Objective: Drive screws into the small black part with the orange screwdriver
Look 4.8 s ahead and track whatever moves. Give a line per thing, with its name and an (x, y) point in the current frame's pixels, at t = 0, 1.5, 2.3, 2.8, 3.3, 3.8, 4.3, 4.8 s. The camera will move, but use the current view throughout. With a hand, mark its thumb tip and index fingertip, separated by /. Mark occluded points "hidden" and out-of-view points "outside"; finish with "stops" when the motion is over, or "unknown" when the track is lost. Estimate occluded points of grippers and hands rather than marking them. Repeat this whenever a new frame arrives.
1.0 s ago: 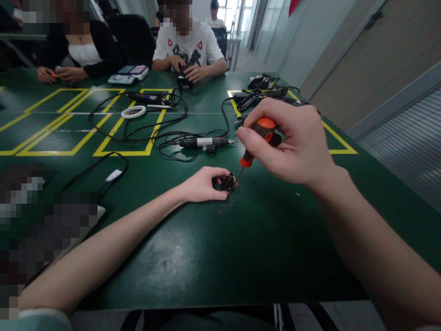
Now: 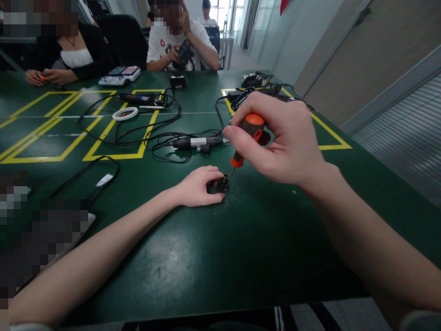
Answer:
orange and black screwdriver: (243, 145) (238, 142) (250, 145) (248, 145) (251, 144) (253, 145) (249, 150) (256, 146)
right hand: (219, 133)/(237, 137) (250, 64)/(231, 115) (247, 87)/(259, 123) (242, 100)/(258, 123) (241, 100)/(260, 121) (242, 93)/(261, 129) (234, 103)/(252, 129) (262, 59)/(265, 141)

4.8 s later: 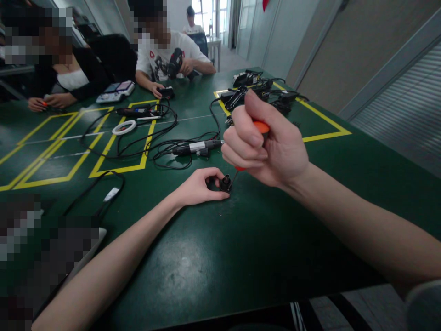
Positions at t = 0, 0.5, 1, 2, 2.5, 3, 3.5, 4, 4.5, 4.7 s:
orange and black screwdriver: (249, 147) (242, 143) (235, 146) (246, 142) (244, 146) (246, 145) (241, 142) (238, 143) (240, 145) (244, 143)
right hand: (242, 69)/(257, 141) (243, 57)/(238, 130) (229, 80)/(228, 140) (247, 59)/(246, 128) (235, 73)/(240, 141) (237, 82)/(246, 141) (235, 81)/(235, 127) (232, 74)/(234, 137) (235, 79)/(236, 135) (253, 55)/(244, 140)

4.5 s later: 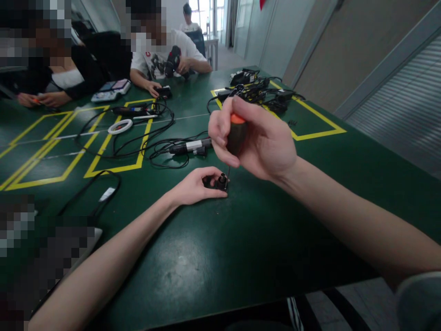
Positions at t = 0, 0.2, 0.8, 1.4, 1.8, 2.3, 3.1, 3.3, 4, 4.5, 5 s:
orange and black screwdriver: (234, 143) (238, 140) (239, 143) (241, 142) (243, 143) (241, 143) (242, 143) (235, 144) (239, 141) (237, 146) (243, 147)
left hand: (229, 197)/(226, 185) (229, 197)/(226, 185) (228, 198)/(230, 180) (229, 196)/(228, 186) (228, 196)/(228, 186) (228, 197)/(228, 186) (228, 197)/(227, 186) (228, 197)/(228, 185) (228, 196)/(225, 189) (223, 189)/(226, 186) unknown
right hand: (228, 76)/(230, 132) (245, 52)/(238, 137) (228, 81)/(239, 129) (224, 95)/(240, 131) (235, 71)/(242, 140) (229, 76)/(243, 144) (232, 87)/(239, 139) (226, 100)/(233, 133) (227, 79)/(246, 135) (216, 100)/(234, 135) (233, 73)/(242, 152)

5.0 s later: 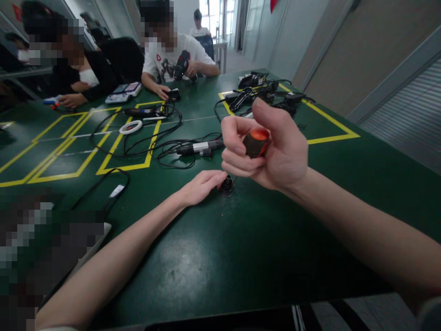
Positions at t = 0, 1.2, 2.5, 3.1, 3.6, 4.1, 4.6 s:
right hand: (244, 78)/(250, 154) (226, 106)/(239, 144) (237, 102)/(243, 137) (241, 102)/(242, 137) (239, 101)/(246, 140) (242, 81)/(243, 143) (239, 78)/(236, 143)

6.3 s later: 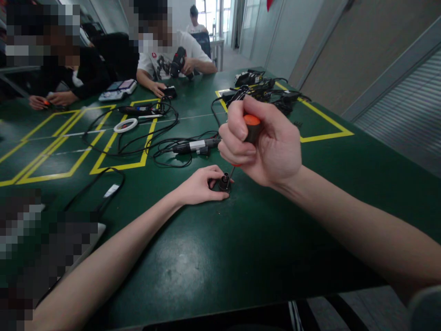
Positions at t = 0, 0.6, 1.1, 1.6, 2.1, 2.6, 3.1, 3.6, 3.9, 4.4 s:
orange and black screwdriver: (246, 140) (246, 139) (238, 141) (239, 146) (242, 150) (238, 144) (235, 142) (239, 140) stops
right hand: (252, 60)/(244, 132) (240, 69)/(243, 129) (236, 70)/(235, 135) (227, 86)/(237, 130) (216, 109)/(244, 134) (232, 74)/(236, 144) (228, 77)/(230, 141) (236, 68)/(236, 134) (233, 88)/(241, 135) (230, 93)/(243, 138)

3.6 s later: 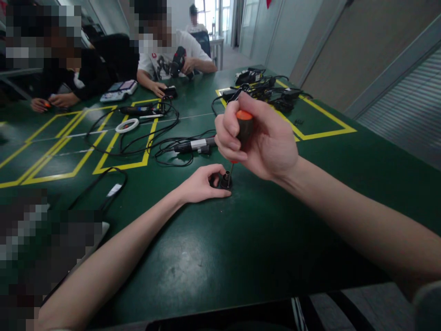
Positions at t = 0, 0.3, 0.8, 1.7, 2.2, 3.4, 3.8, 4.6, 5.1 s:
orange and black screwdriver: (240, 137) (244, 136) (243, 135) (241, 142) (244, 137) (242, 146) (234, 139) (240, 138) (239, 140)
right hand: (236, 64)/(237, 131) (234, 84)/(242, 131) (231, 89)/(244, 135) (229, 103)/(237, 132) (232, 88)/(242, 134) (229, 92)/(247, 143) (221, 89)/(231, 130) (233, 73)/(243, 134) (238, 67)/(235, 136)

